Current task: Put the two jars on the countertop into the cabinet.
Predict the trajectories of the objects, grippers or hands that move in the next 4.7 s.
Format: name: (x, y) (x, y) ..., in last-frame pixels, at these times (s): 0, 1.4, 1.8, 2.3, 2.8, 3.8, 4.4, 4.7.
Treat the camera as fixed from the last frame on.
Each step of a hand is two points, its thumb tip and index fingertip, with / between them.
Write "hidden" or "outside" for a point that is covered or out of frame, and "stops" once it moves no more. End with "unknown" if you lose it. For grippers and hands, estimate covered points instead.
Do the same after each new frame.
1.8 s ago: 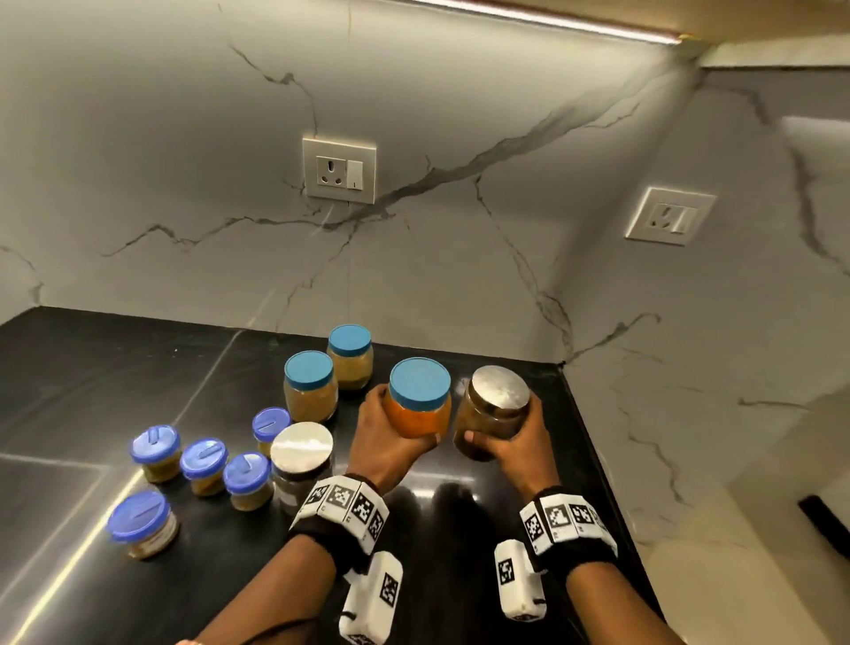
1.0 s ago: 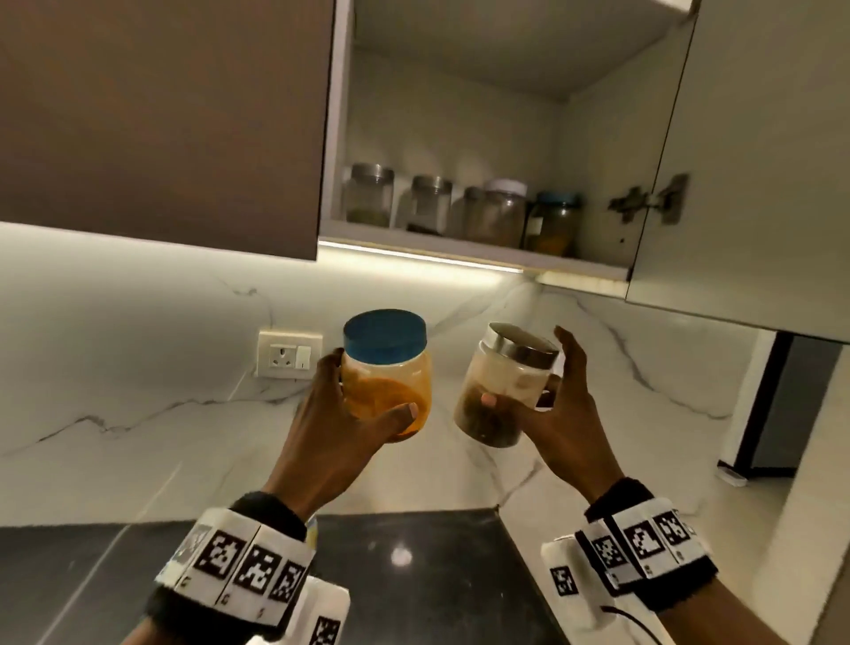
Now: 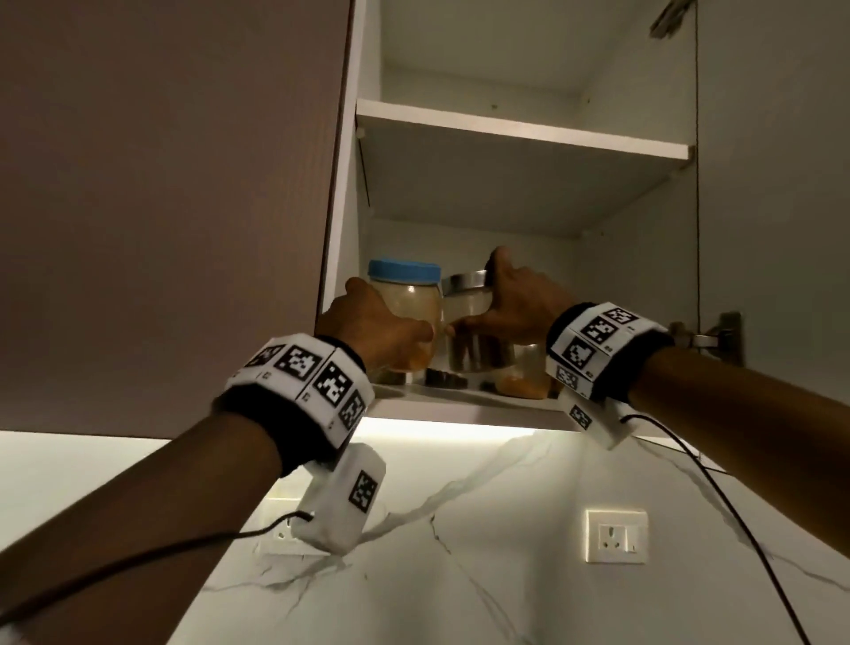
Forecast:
teal-lidded jar of orange powder: (405, 313) (400, 344) (397, 347) (389, 350) (392, 351) hidden hidden hidden
steel-lidded glass jar of dark spice: (471, 322) (487, 354) (490, 355) (488, 357) (488, 355) hidden hidden hidden
left hand: (435, 330)/(378, 290) (420, 342)/(394, 329) (412, 340)/(389, 330) (411, 351)/(387, 342) (408, 320)/(392, 316) (320, 627)/outside outside outside
right hand: (448, 328)/(483, 277) (454, 342)/(471, 315) (449, 329)/(467, 302) (450, 329)/(469, 305) (456, 322)/(476, 304) outside outside outside

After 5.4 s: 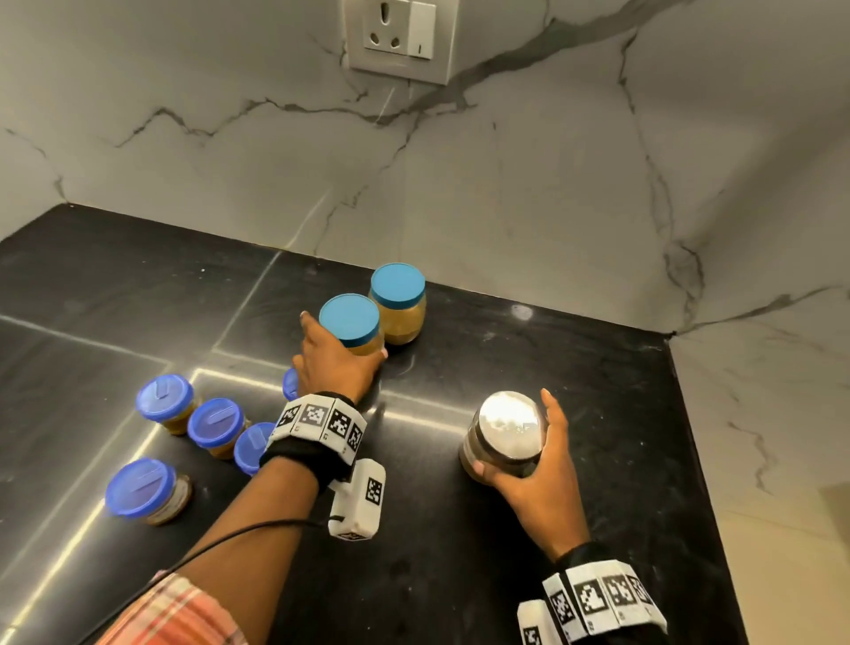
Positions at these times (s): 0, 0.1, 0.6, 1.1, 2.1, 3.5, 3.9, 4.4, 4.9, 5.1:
steel-lidded glass jar with white label: (503, 436) (507, 437) (509, 462) (519, 537) hidden hidden hidden hidden hidden hidden
teal-lidded jar of beige powder: (351, 328) (351, 327) (388, 382) (402, 447) hidden hidden hidden hidden hidden hidden
left hand: (384, 346)/(302, 312) (384, 346)/(315, 321) (417, 397)/(356, 368) (428, 499)/(375, 419) unknown
right hand: (472, 469)/(542, 388) (476, 478)/(546, 391) (475, 498)/(551, 409) (477, 565)/(570, 470) unknown

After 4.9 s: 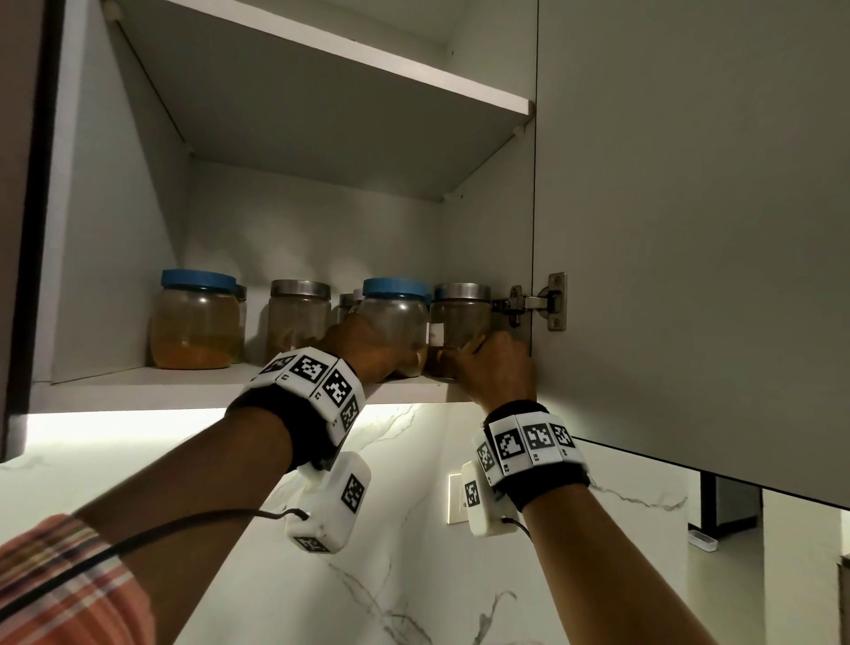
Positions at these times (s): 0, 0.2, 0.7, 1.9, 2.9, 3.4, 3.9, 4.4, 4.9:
steel-lidded glass jar with white label: (461, 326) (461, 327) (457, 329) hidden hidden hidden hidden (442, 327) (442, 327)
teal-lidded jar of yellow grains: outside outside outside outside outside outside outside outside (296, 343)
small blue-lidded jar: outside outside outside outside outside outside outside outside (98, 363)
left hand: (424, 359)/(411, 324) (420, 358)/(404, 332) (420, 342)/(380, 317) outside outside outside outside outside/(13, 614) (146, 387)/(92, 301)
right hand: (435, 349)/(460, 364) (441, 346)/(462, 362) (446, 354)/(465, 364) outside outside outside outside outside/(341, 540) (267, 351)/(383, 279)

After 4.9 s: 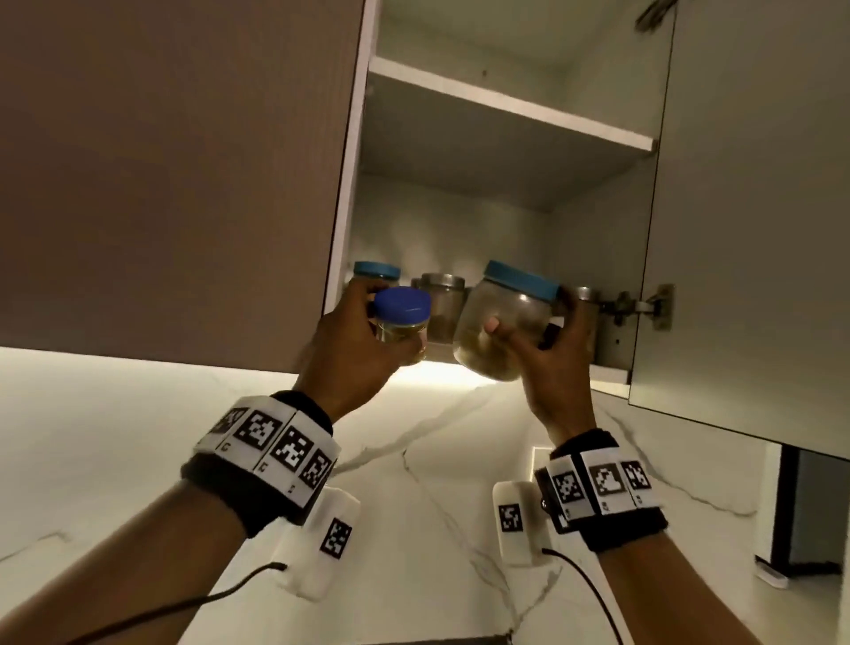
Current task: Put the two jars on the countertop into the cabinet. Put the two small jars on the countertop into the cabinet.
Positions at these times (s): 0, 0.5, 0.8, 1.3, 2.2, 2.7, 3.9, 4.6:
teal-lidded jar of yellow grains: (505, 321) (461, 304) stops
small blue-lidded jar: (401, 322) (396, 286) (397, 288) (390, 310) (371, 321) (358, 311) stops
left hand: (425, 338)/(394, 286) (413, 292)/(393, 255) (410, 295)/(392, 257) (394, 313)/(385, 286) (377, 293)/(370, 276) (372, 296)/(370, 290) outside outside
right hand: (490, 324)/(551, 284) (441, 300)/(495, 265) (437, 303)/(486, 273) (435, 326)/(481, 289) (440, 323)/(478, 294) (453, 325)/(473, 306) outside outside

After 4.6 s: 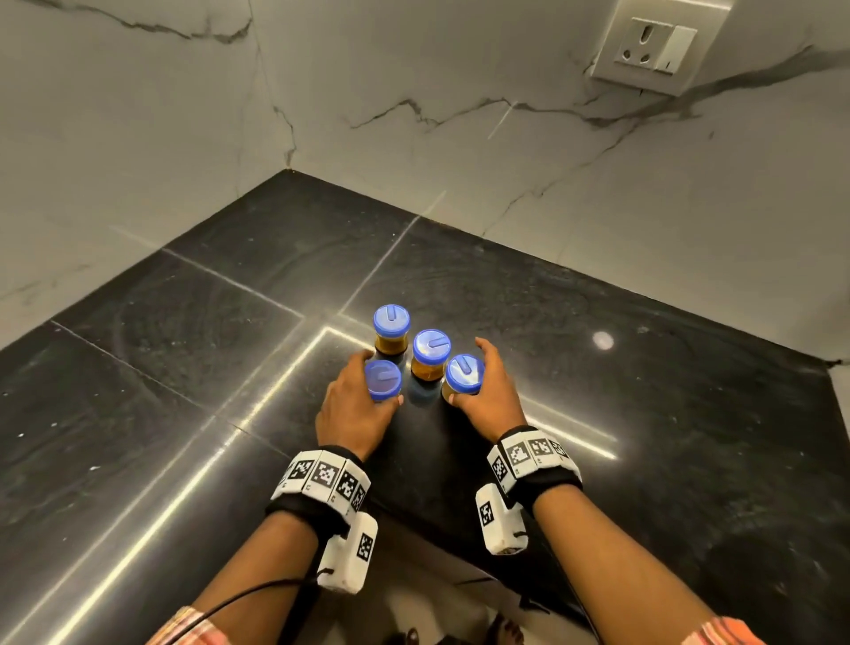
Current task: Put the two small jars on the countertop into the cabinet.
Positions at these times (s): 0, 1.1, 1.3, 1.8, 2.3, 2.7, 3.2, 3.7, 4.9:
small blue-lidded jar with label: (384, 382) (792, 121) outside hidden hidden hidden hidden hidden hidden
small blue-lidded jar: (462, 378) outside outside hidden hidden outside hidden hidden hidden
left hand: (402, 398)/(378, 358) (821, 169)/(784, 59) outside unknown
right hand: (448, 395)/(476, 341) outside unknown

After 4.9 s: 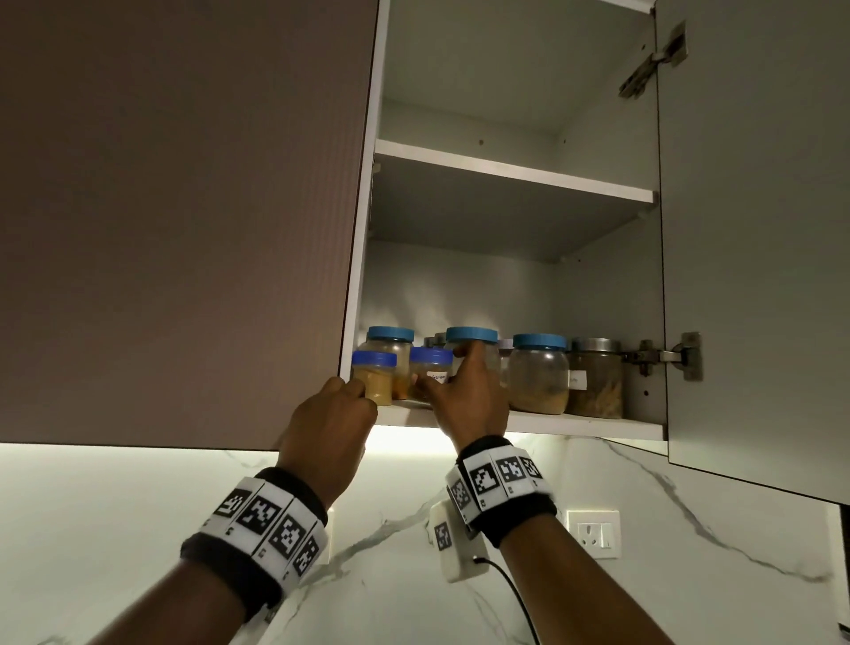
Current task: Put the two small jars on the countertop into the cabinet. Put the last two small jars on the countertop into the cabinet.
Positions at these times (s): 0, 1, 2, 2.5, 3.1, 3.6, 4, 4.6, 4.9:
small blue-lidded jar with label: (429, 372) (408, 379) stops
small blue-lidded jar: hidden hidden hidden outside outside outside outside (327, 553) (334, 451)
small blue-lidded jar of orange spice: hidden hidden outside outside outside outside outside (418, 499) (430, 377)
left hand: (357, 462)/(361, 438) (362, 419)/(369, 410) (257, 628)/(269, 614) outside outside outside outside (360, 581)/(314, 513) (363, 477)/(325, 418)
right hand: (413, 373)/(451, 350) (413, 377)/(427, 367) (355, 626)/(357, 613) outside outside outside outside (405, 507)/(467, 450) (422, 382)/(454, 347)

